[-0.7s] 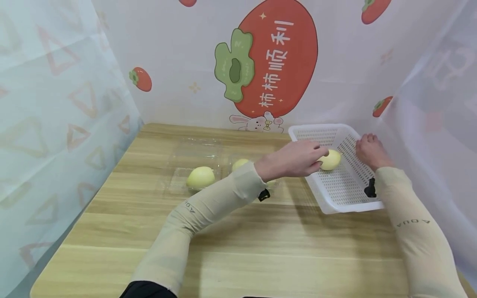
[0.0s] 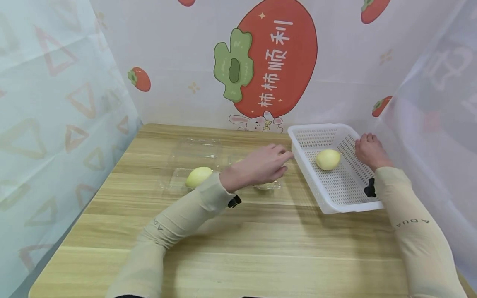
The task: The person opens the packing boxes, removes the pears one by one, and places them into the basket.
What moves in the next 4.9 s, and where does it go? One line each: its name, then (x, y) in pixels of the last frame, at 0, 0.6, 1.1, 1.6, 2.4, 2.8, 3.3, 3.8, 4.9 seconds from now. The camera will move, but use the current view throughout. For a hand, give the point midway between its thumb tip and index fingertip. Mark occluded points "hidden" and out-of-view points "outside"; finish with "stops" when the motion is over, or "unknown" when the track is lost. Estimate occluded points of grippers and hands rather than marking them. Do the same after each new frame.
yellow pear: (200, 178) (200, 178) (200, 178) (200, 178) (203, 177) (203, 177) (202, 173) (207, 165) (241, 150)
left hand: (287, 163) (253, 163) (226, 164) (215, 170) (209, 178) (209, 180) (206, 177) (211, 168) (244, 154)

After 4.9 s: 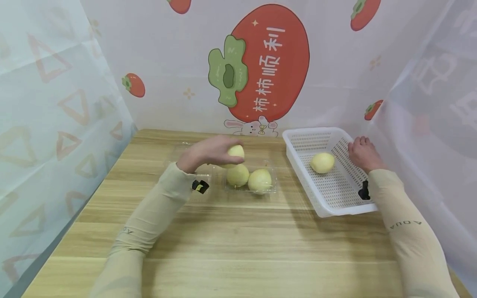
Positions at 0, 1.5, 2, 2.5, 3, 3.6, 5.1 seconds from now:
yellow pear: (233, 154) (299, 143) (311, 142) (319, 153) (318, 164) (315, 172) (316, 175)
left hand: (239, 158) (307, 138) (319, 136) (324, 141) (323, 147) (320, 168) (304, 142)

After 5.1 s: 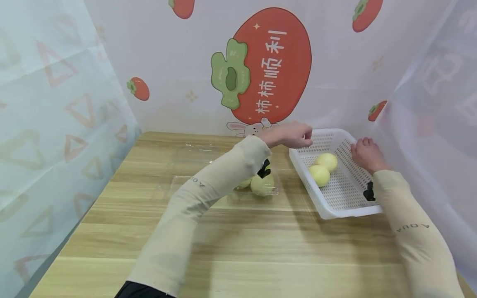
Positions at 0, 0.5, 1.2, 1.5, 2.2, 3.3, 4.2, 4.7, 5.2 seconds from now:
left hand: (307, 143) (287, 139) (256, 137) (249, 148) (235, 167) (235, 180) (231, 180) stops
right hand: (356, 145) (350, 145) (335, 137) (325, 134) (299, 146) (265, 188) (260, 195) (264, 194) (264, 193)

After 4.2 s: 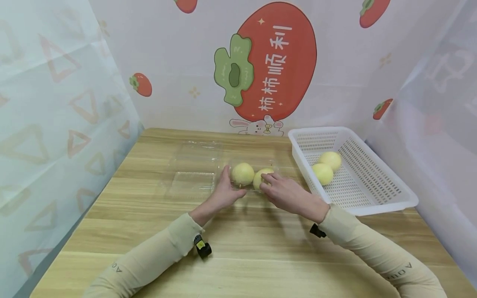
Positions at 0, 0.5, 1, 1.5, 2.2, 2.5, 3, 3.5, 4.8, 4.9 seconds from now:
right hand: (263, 193) (267, 192) (267, 192) (265, 189) (261, 190) (262, 190) (261, 190) (259, 189) (265, 168) (265, 164)

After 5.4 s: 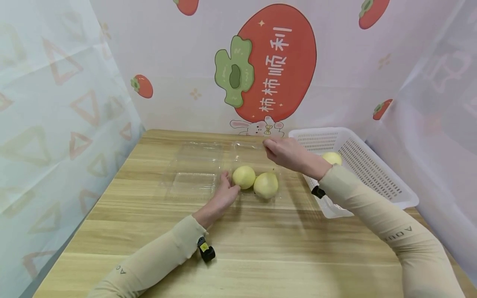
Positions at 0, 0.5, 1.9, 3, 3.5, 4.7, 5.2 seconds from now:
left hand: (229, 180) (228, 181) (228, 180) (240, 173) (249, 171) (250, 179) (251, 184)
right hand: (266, 151) (266, 138) (265, 137) (275, 135) (295, 130) (335, 132) (348, 134)

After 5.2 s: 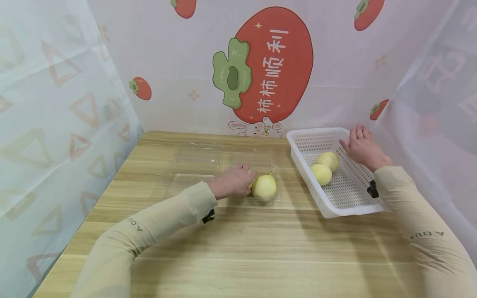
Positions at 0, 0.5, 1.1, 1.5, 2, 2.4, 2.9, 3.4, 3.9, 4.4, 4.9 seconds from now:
yellow pear: (246, 183) (246, 184) (246, 184) (247, 184) (247, 184) (248, 181) (259, 170) (285, 163) (318, 164) (342, 166) (344, 169)
left hand: (249, 185) (249, 185) (250, 186) (251, 187) (251, 187) (251, 182) (262, 173) (289, 169) (322, 168) (348, 169) (351, 171)
right hand: (345, 134) (353, 139) (358, 139) stops

